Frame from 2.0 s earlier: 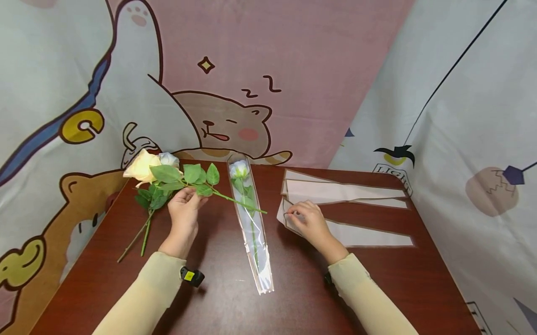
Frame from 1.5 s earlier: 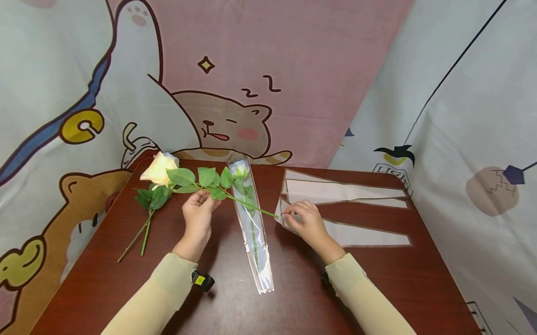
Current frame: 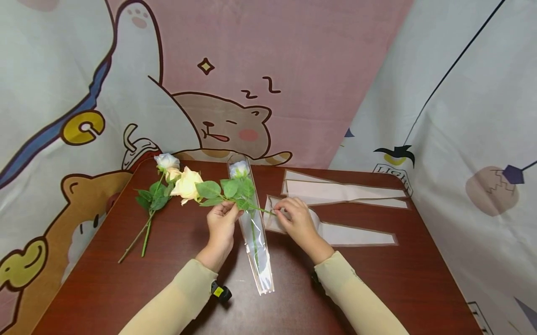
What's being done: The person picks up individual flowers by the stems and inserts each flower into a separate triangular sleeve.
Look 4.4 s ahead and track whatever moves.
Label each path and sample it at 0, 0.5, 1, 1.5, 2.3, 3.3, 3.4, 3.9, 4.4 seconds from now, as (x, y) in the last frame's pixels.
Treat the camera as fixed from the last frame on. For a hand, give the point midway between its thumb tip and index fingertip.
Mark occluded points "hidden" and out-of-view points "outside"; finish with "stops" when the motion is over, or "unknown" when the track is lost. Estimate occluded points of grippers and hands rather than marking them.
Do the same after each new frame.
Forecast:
large yellow rose: (225, 195) (235, 199) (236, 200) (242, 199) (244, 203) (247, 202) (248, 202) (251, 204) (254, 202)
left hand: (240, 205) (248, 208) (247, 209) (252, 210) (251, 213) (246, 207) stops
right hand: (278, 211) (274, 212) (275, 212) (271, 209) (270, 206) stops

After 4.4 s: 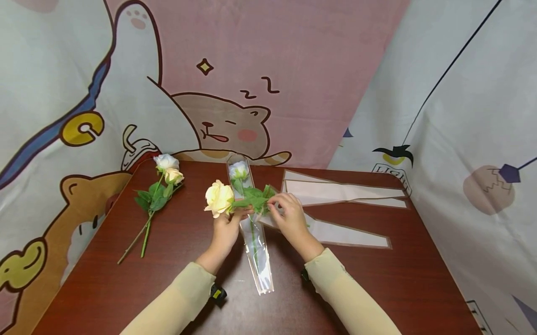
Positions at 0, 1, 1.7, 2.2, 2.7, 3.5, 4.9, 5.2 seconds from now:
large yellow rose: (253, 202) (256, 204) (257, 206) (258, 207) (261, 208) (263, 206) (267, 212) (266, 212)
clear triangular flower sleeve: (318, 230) (318, 232) (313, 226) stops
left hand: (248, 207) (245, 208) (251, 211) (250, 213) (247, 207) (234, 202) (250, 208) (253, 209)

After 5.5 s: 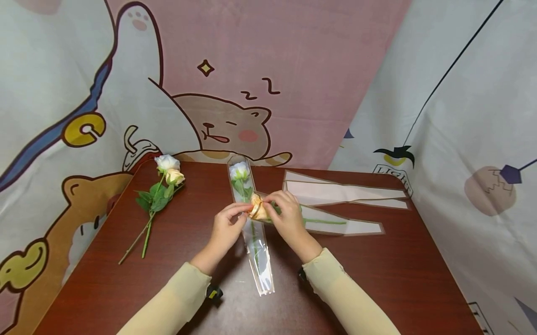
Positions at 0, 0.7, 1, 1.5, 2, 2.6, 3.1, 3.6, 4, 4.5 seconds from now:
large yellow rose: (268, 212) (271, 213) (271, 213) (272, 212) (282, 210) (277, 210) (269, 189) (258, 168) (259, 162) (249, 167)
clear triangular flower sleeve: (312, 220) (312, 220) (312, 220) (310, 220) (301, 215) (298, 222) (282, 206) (270, 187) (262, 180) (254, 197)
left hand: (251, 211) (250, 213) (251, 223) (254, 217) (248, 213) (240, 202) (249, 190) unknown
right hand: (266, 203) (266, 203) (264, 203) (263, 203) (290, 196) (306, 215) (297, 203) (288, 190) (282, 190) (269, 189)

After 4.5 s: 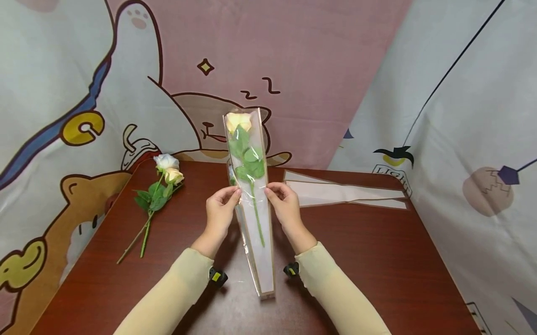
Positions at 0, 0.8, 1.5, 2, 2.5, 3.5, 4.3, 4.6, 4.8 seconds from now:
large yellow rose: (248, 167) (224, 196) stops
clear triangular flower sleeve: (253, 196) (231, 225) (231, 224) stops
left hand: (242, 190) (220, 211) (219, 213) (218, 213) (219, 214) (221, 215) (269, 209) (281, 204) (289, 204)
right hand: (269, 189) (243, 206) (241, 211) (242, 211) (242, 211) (270, 208) (326, 213) (321, 207) (316, 202)

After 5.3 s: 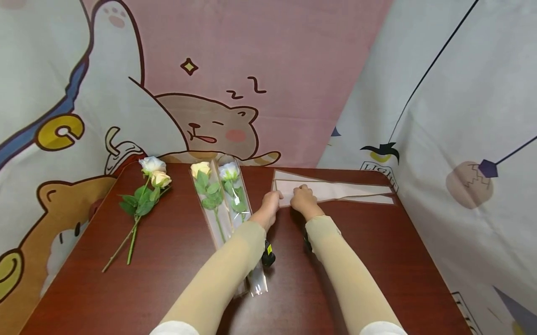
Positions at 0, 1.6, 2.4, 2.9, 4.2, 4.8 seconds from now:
clear triangular flower sleeve: (327, 192) (328, 198) (327, 204) (324, 212) (313, 224) (313, 228)
left hand: (284, 199) (278, 198) (283, 206) (278, 209) (263, 220) (254, 222)
right hand: (298, 196) (297, 200) (288, 207) (281, 212) (268, 222) (271, 220)

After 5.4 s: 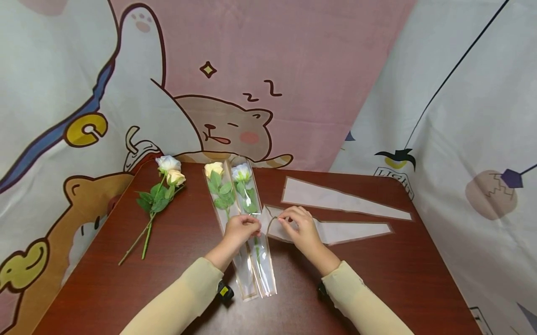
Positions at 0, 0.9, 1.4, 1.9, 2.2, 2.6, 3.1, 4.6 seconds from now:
clear triangular flower sleeve: (325, 232) (325, 231) (332, 232) (343, 234) (345, 234) (344, 235) (344, 235) (340, 234)
small yellow rose: (159, 204) (159, 204) (159, 204) (159, 204) (160, 203) (164, 203) (164, 202) (141, 169)
left hand: (262, 226) (263, 224) (220, 212) (156, 222) (154, 231) (151, 233) (155, 229) (150, 199)
right hand: (281, 221) (282, 218) (288, 217) (299, 215) (303, 215) (302, 216) (302, 215) (297, 213)

